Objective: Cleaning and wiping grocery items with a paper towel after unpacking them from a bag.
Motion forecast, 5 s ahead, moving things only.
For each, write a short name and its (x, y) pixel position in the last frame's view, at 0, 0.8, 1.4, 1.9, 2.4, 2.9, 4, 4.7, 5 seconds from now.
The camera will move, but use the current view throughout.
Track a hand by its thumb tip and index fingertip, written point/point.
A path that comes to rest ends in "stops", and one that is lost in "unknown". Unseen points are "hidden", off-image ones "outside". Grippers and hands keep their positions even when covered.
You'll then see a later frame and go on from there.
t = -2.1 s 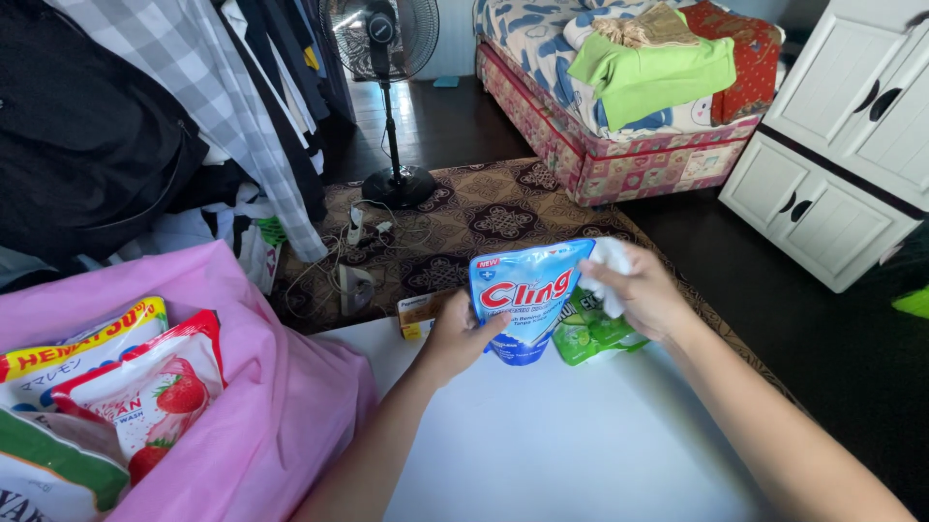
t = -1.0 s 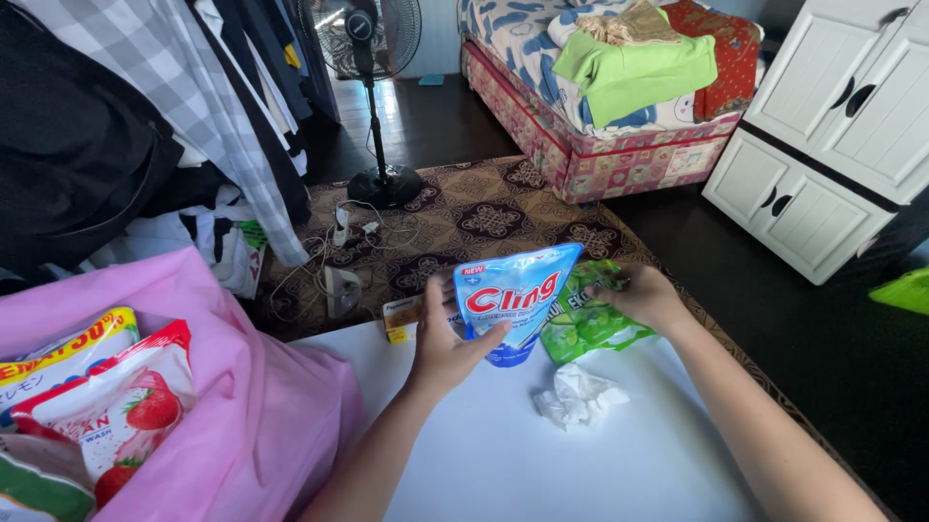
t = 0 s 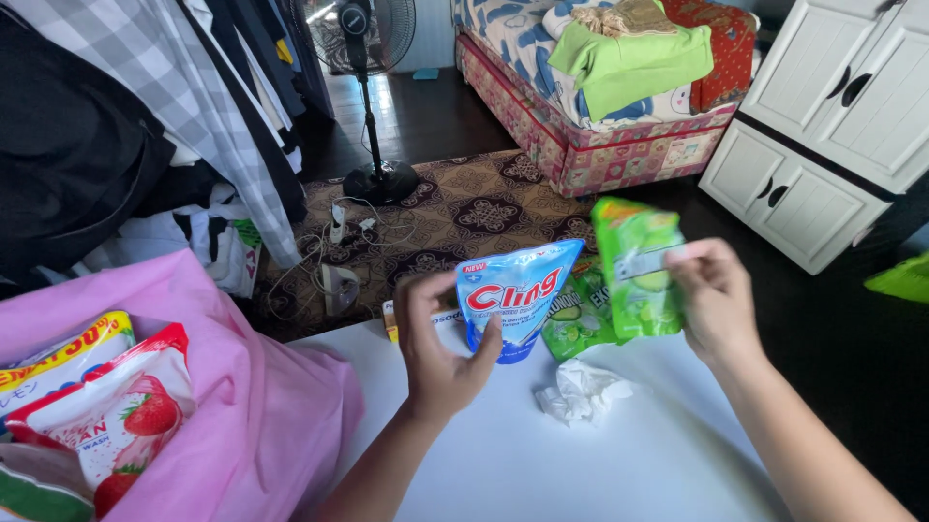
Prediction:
blue Cling refill pouch: (515, 300) (515, 300) (515, 300) (515, 300) (515, 300) (515, 298) (550, 284) (596, 245) (595, 242)
green Ekonomi pouch: (639, 270) (454, 360) (416, 339) (422, 334) stops
green Ekonomi pouch: hidden (609, 298) (609, 298) (605, 294) (614, 290) (584, 308) (632, 280) (704, 260) (701, 261)
green Ekonomi pouch: (573, 322) (573, 322) (573, 322) (573, 322) (573, 322) (566, 332) (602, 297) (674, 224) (667, 226)
left hand: (494, 321)/(458, 282) (458, 338)/(464, 333) (425, 324)/(421, 319) (434, 345)/(392, 304) (479, 312)/(425, 261) (498, 281)/(476, 246) (529, 242)/(536, 245) (584, 208)/(590, 203) (584, 204)/(588, 196)
right hand: (664, 259)/(668, 257) (488, 379)/(495, 344) (604, 275)/(601, 262) (590, 292)/(613, 255) (606, 274)/(606, 263) (573, 279)/(583, 289) (609, 272)/(610, 256) (701, 246)/(712, 237) (698, 247)/(710, 240)

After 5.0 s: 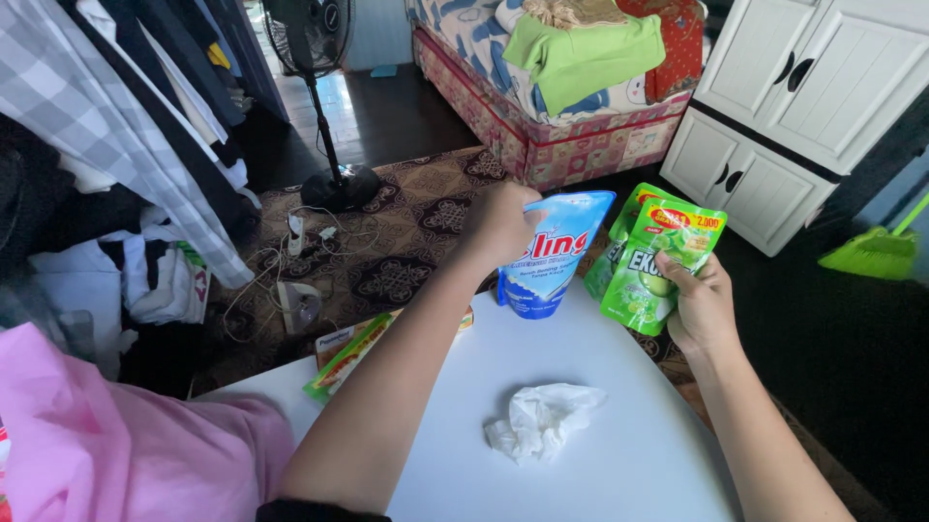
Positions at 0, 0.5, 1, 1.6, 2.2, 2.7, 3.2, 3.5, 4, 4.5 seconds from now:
blue Cling refill pouch: (550, 254) (551, 252) (548, 234) stops
green Ekonomi pouch: (345, 361) (345, 361) (345, 361) (345, 361) (345, 361) (345, 361) (345, 361) (345, 361) (358, 372) (470, 346)
green Ekonomi pouch: (659, 267) (656, 278) (638, 304) (587, 340) (598, 305) (583, 298) (581, 296) (578, 287) stops
green Ekonomi pouch: (618, 239) (612, 247) (593, 278) (533, 325) (516, 308) (506, 293) (506, 292) (498, 290) stops
left hand: (540, 212)/(544, 202) (546, 211)/(547, 197) (535, 222)/(523, 205) (517, 303)/(521, 283) (505, 306)/(484, 276) (497, 331)/(473, 293) (503, 341)/(457, 275) (496, 385)/(450, 322) (380, 417)/(332, 382) (468, 378)/(455, 356)
right hand: (657, 250)/(668, 241) (647, 260)/(657, 243) (625, 288)/(628, 263) (577, 339)/(575, 331) (581, 319)/(582, 297) (569, 329)/(573, 303) (565, 330)/(572, 300) (600, 303)/(615, 268) (478, 358)/(460, 333) (494, 356)/(488, 345)

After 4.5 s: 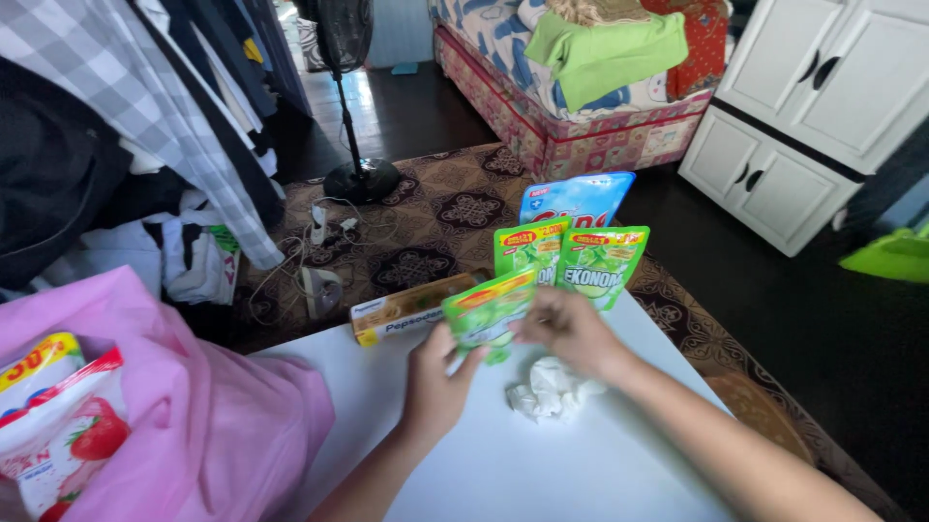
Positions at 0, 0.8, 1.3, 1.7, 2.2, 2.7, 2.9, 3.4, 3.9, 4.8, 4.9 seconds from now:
green Ekonomi pouch: (491, 316) (568, 292) stops
green Ekonomi pouch: hidden hidden hidden outside outside outside outside (300, 325) (388, 359) (429, 396) (430, 396)
left hand: (487, 349)/(475, 328) (550, 328)/(530, 316) (518, 337)/(510, 318) (345, 420)/(329, 365) outside outside outside (141, 405)/(22, 381) (387, 373)/(408, 348) (439, 431)/(412, 365) (438, 427)/(410, 365)
right hand: (512, 329)/(507, 318) (582, 316)/(593, 307) (589, 326)/(608, 319) (451, 309)/(440, 283) (2, 459)/outside outside outside (311, 394)/(303, 379) (408, 427)/(399, 360) (448, 359)/(428, 355) (448, 359)/(429, 355)

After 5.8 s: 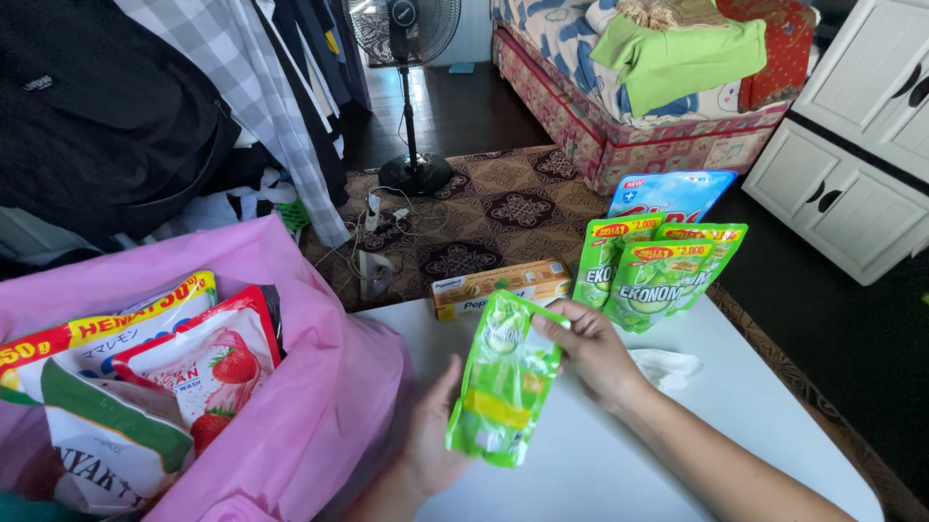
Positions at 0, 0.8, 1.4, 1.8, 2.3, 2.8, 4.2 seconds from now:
white paper towel: (665, 368) (619, 391) (500, 407) (503, 387) (504, 376) (504, 366) (476, 407)
green Ekonomi pouch: (505, 377) (503, 397) (510, 390) (510, 392) (492, 405) (489, 404) (511, 389)
left hand: (476, 384)/(505, 372) (478, 407)/(460, 364) (467, 444)/(463, 377) (492, 449)/(454, 375) (498, 456)/(451, 376) (503, 463)/(450, 375) (496, 479)/(448, 377)
right hand: (534, 322)/(538, 333) (626, 393)/(585, 377) (484, 477)/(466, 404) (483, 458)/(473, 382) (488, 436)/(486, 366) (497, 432)/(494, 359) (473, 483)/(455, 411)

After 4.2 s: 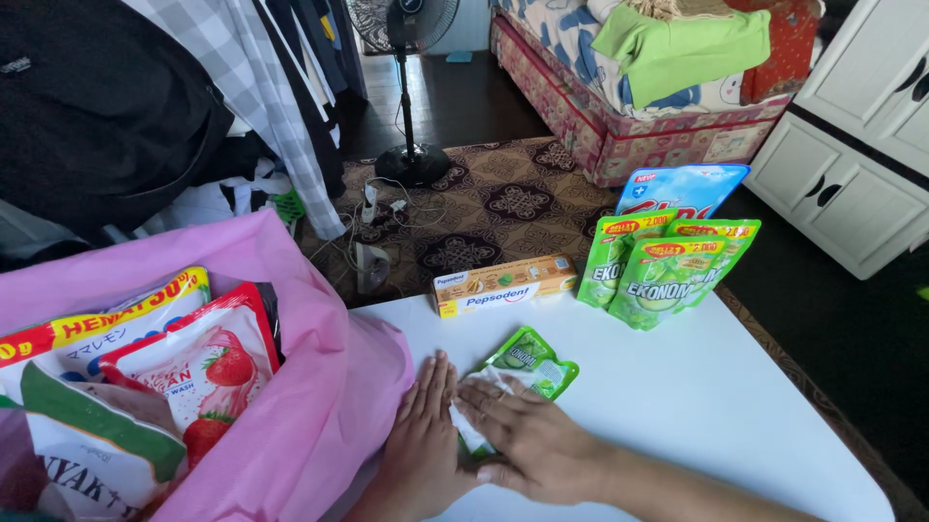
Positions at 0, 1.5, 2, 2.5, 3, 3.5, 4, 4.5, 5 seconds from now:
white paper towel: (486, 402) (519, 368) (518, 357) (516, 360) (507, 386) (493, 406) (506, 387) (516, 366) (526, 349)
green Ekonomi pouch: (514, 380) (495, 395) (495, 399) (495, 395) (510, 383) (515, 378) (513, 379) (496, 397) (500, 395)
right hand: (479, 476)/(459, 403) (500, 438)/(494, 365) (506, 414)/(498, 353) (504, 413)/(498, 354) (493, 456)/(473, 393) (486, 496)/(462, 410) (495, 472)/(477, 385) (502, 438)/(497, 361) (513, 413)/(510, 344)

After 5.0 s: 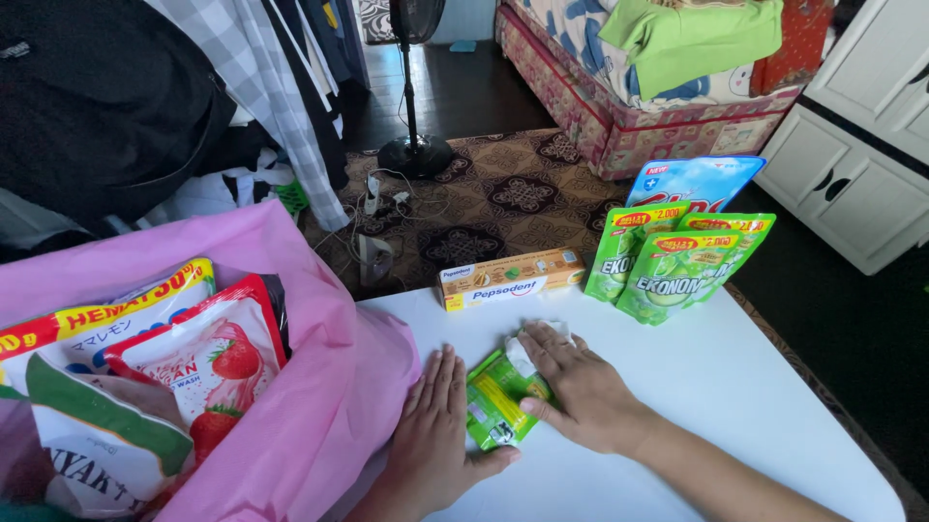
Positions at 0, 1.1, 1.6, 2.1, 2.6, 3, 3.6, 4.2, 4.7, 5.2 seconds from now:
white paper towel: (534, 345) (569, 320) (550, 324) (496, 395) (520, 352) (526, 337) (513, 347) (525, 338) (516, 375) (507, 407)
green Ekonomi pouch: (507, 391) (515, 378) (515, 394) (519, 367) (502, 387) (504, 387) (502, 388) (504, 385) (508, 379) (518, 369)
left hand: (519, 455)/(459, 359) (495, 447)/(507, 398) (452, 385)/(466, 365) (509, 437)/(461, 357) (515, 438)/(460, 357) (514, 433)/(457, 358) (513, 435)/(455, 357) (514, 437)/(456, 358) (514, 442)/(457, 357) (511, 454)/(476, 357)
right hand: (520, 409)/(517, 339) (569, 346)/(548, 325) (577, 343)/(543, 330) (496, 462)/(476, 393) (507, 420)/(500, 352) (515, 392)/(509, 336) (509, 401)/(493, 347) (521, 407)/(511, 338) (508, 450)/(497, 370) (503, 509)/(492, 406)

